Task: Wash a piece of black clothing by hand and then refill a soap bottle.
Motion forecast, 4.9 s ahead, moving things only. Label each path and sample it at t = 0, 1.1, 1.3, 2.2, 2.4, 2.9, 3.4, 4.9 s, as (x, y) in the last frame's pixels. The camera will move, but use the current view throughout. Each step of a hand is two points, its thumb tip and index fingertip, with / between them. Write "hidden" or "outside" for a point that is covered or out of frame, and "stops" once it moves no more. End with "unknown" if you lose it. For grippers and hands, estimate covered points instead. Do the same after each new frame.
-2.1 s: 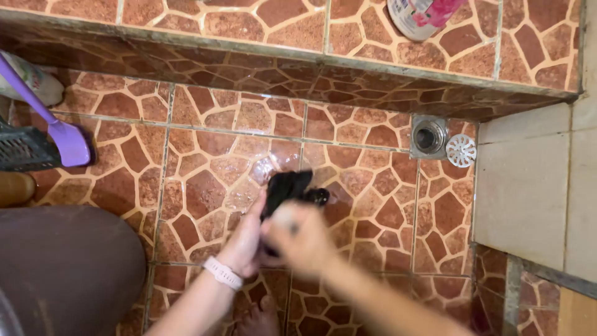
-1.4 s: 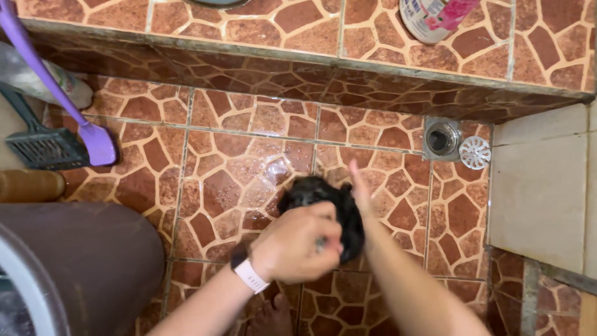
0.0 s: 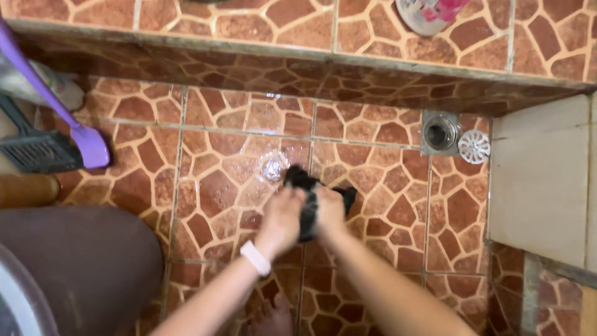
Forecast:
black garment: (310, 203) (326, 176) (315, 178) (304, 157) (322, 163) (315, 176) (313, 173) (327, 165)
left hand: (289, 188)/(294, 195) (302, 197)/(298, 176) (292, 171)/(288, 165) (217, 139)/(229, 136) (227, 147)/(240, 143) (233, 159)/(251, 170) (271, 157)/(279, 186) (263, 187)/(261, 201)
right hand: (317, 189)/(311, 199) (349, 167)/(350, 143) (359, 147)/(356, 152) (439, 126)/(436, 129) (447, 155)/(432, 149) (406, 179)/(402, 169) (358, 176)/(363, 165) (354, 159)/(350, 148)

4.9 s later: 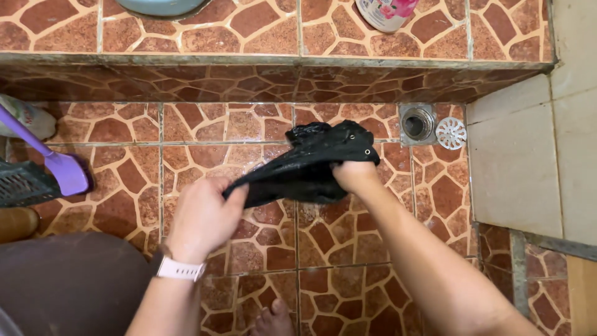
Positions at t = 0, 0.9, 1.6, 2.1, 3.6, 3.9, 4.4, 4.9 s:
black garment: (308, 168) (328, 202) (342, 231) (295, 217) (323, 190) (292, 209) (296, 203) (291, 224)
left hand: (245, 196)/(244, 211) (289, 217)/(292, 225) (256, 185)/(258, 189) (261, 247)/(263, 211) (44, 183)/(58, 188) (162, 217)/(169, 218) (243, 204)/(217, 195) (236, 185)/(238, 181)
right hand: (336, 159)/(330, 149) (339, 266)/(329, 226) (380, 304)/(369, 253) (328, 220)/(306, 229) unknown

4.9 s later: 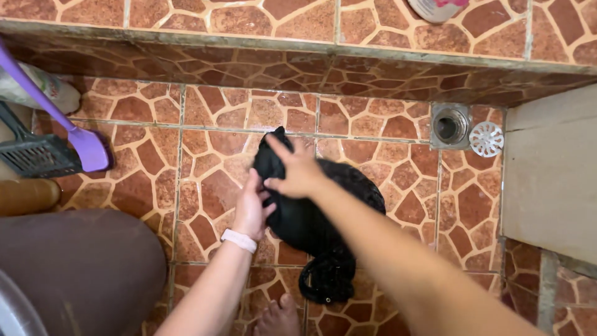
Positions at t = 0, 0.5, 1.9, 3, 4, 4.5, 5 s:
black garment: (308, 219) (341, 145) (321, 177) (323, 209) (344, 197) (328, 196) (326, 181)
left hand: (255, 174)/(256, 170) (263, 153)/(307, 159) (281, 177)/(285, 170) (301, 191)/(313, 183) (340, 238)/(349, 216) (314, 210)/(315, 202) (341, 192)/(327, 171)
right hand: (273, 183)/(274, 136) (336, 145)/(350, 121) (348, 142)/(327, 152) (330, 179)/(312, 161) (348, 162)/(319, 148) (334, 178)/(338, 174) (345, 168)/(331, 171)

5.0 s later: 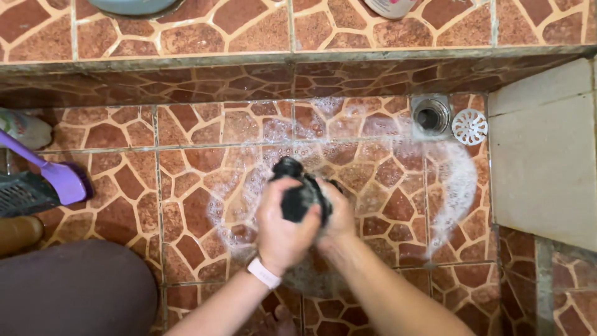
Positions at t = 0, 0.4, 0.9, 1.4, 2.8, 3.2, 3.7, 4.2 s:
black garment: (300, 194) (377, 214) (386, 202) (321, 165) hidden hidden hidden hidden
left hand: (314, 206)/(298, 187) (387, 256)/(395, 247) (393, 252)/(401, 241) (259, 157)/(245, 140) unknown
right hand: (321, 178)/(307, 182) (336, 197)/(330, 199) (349, 179)/(342, 177) (412, 124)/(405, 129) outside unknown

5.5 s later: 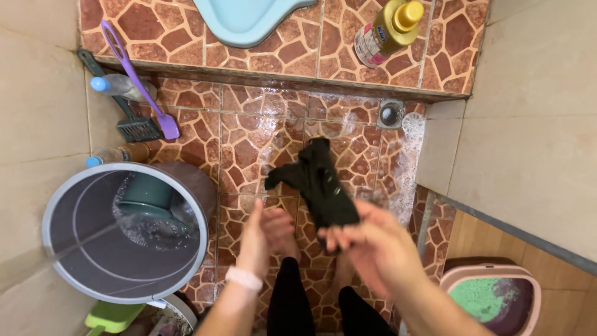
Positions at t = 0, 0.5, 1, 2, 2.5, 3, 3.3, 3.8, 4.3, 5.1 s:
black garment: (322, 187) (315, 236) (245, 169) (270, 219) (259, 229) (244, 242) (244, 218) (241, 194) (251, 182) (254, 191)
green plastic water dipper: (147, 199) (147, 199) (147, 199) (144, 194) (145, 227) (109, 239) (128, 180) (185, 127) (224, 130) (247, 131)
left hand: (266, 203)/(290, 214) (273, 182)/(280, 185) (269, 190)/(265, 178) (281, 271)/(278, 266) (250, 252)/(252, 253) (257, 244)/(255, 251) (262, 232)/(254, 231) (255, 206)/(239, 189) (259, 186)/(249, 170) (265, 193)/(257, 182)
right hand: (346, 222)/(342, 216) (446, 269)/(438, 261) (304, 137)/(302, 122) (169, 217)/(175, 208) (173, 229)/(177, 218) (169, 244)/(171, 233) (178, 207)/(166, 194) (219, 169)/(214, 153) (251, 169)/(248, 157) (264, 165)/(260, 152)

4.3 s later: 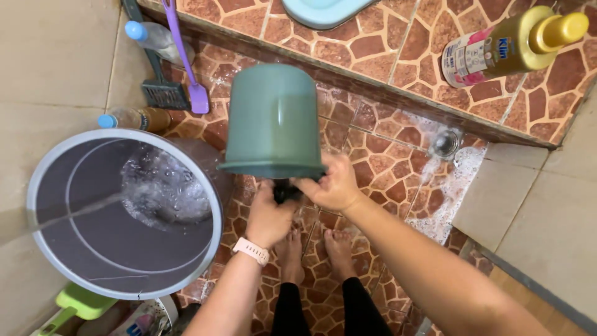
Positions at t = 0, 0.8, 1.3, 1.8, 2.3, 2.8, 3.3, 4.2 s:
black garment: (285, 191) (281, 200) (288, 193) (279, 207) (264, 228) (275, 198) (311, 201) (270, 158)
green plastic water dipper: (272, 121) (300, 131) (138, 173) (152, 206) (94, 211) (247, 117) (305, 128) (148, 200)
left hand: (294, 200)/(285, 176) (295, 207)/(288, 190) (299, 247)/(295, 231) (266, 250)/(262, 230) (274, 230)/(264, 207) (291, 200)/(285, 182) (304, 207)/(316, 192) (302, 227)/(291, 211)
right hand: (294, 179)/(294, 163) (310, 178)/(310, 161) (173, 183)/(172, 158) (184, 212)/(192, 206) (184, 238)/(183, 224) (274, 187)/(276, 143) (320, 186)/(322, 175) (233, 211)/(208, 176)

